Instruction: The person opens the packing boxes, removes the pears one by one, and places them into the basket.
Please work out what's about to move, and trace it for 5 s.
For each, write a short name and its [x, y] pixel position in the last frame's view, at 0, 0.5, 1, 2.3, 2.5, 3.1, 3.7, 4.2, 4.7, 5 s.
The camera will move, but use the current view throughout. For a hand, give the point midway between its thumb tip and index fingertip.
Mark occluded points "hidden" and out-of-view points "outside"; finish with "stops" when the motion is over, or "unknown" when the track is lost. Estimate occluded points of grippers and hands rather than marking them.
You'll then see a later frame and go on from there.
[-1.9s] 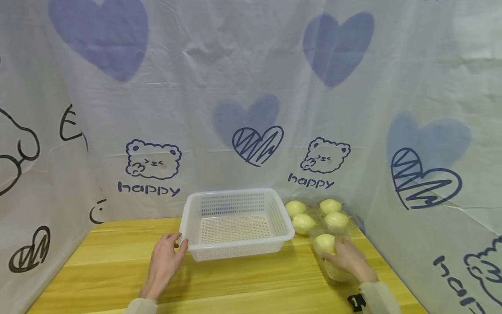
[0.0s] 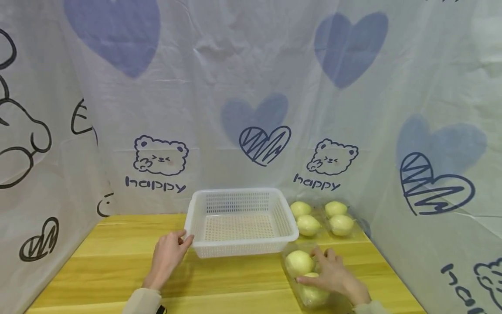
clear plastic clamshell box: [307, 277] [292, 281] [278, 283] [248, 285] [247, 285] [247, 285] [246, 286] stops
yellow pear: [313, 290] [298, 295] [282, 297] [242, 301] [239, 300] [238, 299] stops
yellow pear: [299, 264] [285, 269] [272, 269] [241, 270] [241, 270] [240, 270] [240, 269] [236, 270] stops
left hand: [191, 229] [191, 230] [191, 230] [207, 243] [219, 257] [223, 295] [223, 295] [223, 269] [223, 252] [223, 253]
right hand: [300, 262] [288, 268] [276, 269] [231, 296] [230, 295] [228, 291] stops

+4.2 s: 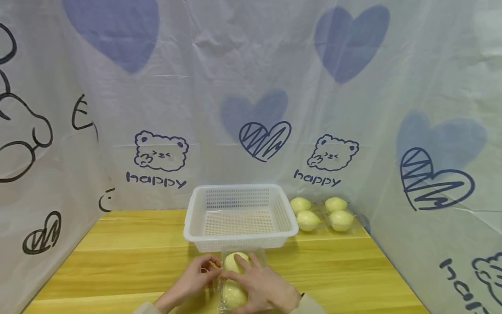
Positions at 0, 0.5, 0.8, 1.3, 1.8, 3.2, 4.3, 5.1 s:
clear plastic clamshell box: [242, 279] [241, 280] [241, 279] [241, 280] [240, 278] [261, 279] stops
left hand: [223, 263] [223, 247] [223, 248] [224, 248] [223, 249] [220, 249] [215, 252] [241, 282]
right hand: [225, 286] [225, 288] [225, 287] [224, 287] [224, 286] [289, 254] [290, 240] [272, 231]

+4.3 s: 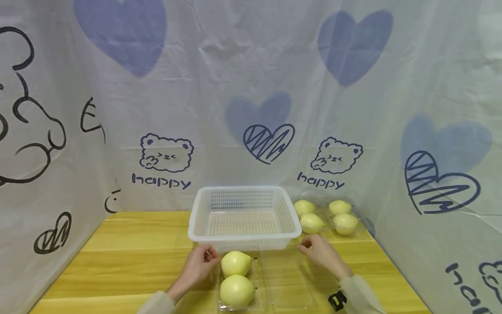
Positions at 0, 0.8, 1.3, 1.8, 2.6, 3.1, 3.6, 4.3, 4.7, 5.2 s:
yellow pear: [237, 291] [239, 291] [242, 289] [243, 282] [228, 256] [221, 236] [213, 225] [215, 217] [219, 227] [219, 228]
yellow pear: [236, 264] [236, 288] stops
left hand: [219, 253] [244, 283] [251, 281] [249, 274] [234, 239] [226, 224] [221, 217] [226, 218] [227, 227] [228, 228]
right hand: [294, 242] [276, 233] stops

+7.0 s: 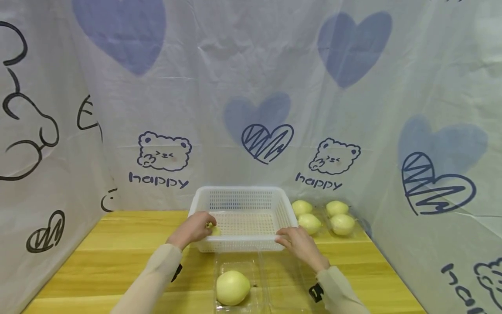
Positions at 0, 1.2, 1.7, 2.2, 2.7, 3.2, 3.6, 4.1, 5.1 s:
yellow pear: [233, 288] [233, 288] [233, 288] [233, 288] [233, 289] [233, 287] [235, 277] [237, 258] [238, 219]
left hand: [214, 224] [202, 222] [194, 221] [193, 219] [193, 221] stops
right hand: [273, 233] [274, 233] [258, 249] [239, 272] [229, 278] [230, 278] [232, 272] [235, 253] [233, 214]

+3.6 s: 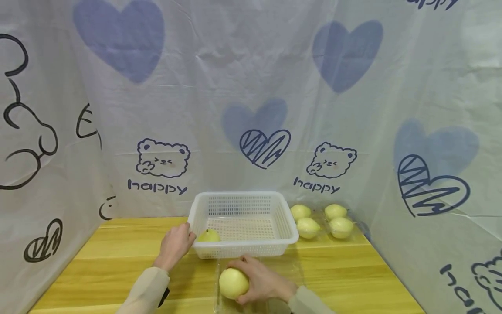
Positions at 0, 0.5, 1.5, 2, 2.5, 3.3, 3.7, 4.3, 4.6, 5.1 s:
yellow pear: [234, 283] [236, 263] [237, 223] [235, 227] [232, 232] [232, 235] stops
right hand: [231, 277] [234, 257] [232, 218] [230, 222] [227, 227] [226, 231] [226, 229] [236, 226] [243, 234] [271, 236]

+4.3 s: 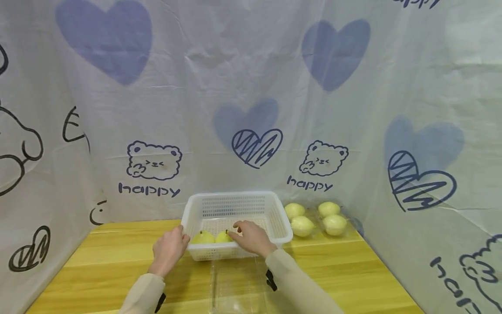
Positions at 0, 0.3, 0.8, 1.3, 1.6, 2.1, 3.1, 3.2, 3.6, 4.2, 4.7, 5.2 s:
clear plastic clamshell box: [256, 286] [256, 286] [256, 286] [256, 286] [256, 286] [254, 285] [232, 287] [228, 288] [206, 289] [168, 282] [130, 275] [135, 255]
left hand: [187, 232] [186, 231] [186, 226] [200, 244] [216, 263] [214, 280] [190, 282] [187, 283] [164, 288] [125, 276] [92, 261] [93, 252]
right hand: [230, 227] [237, 234] [265, 236] [275, 237] stops

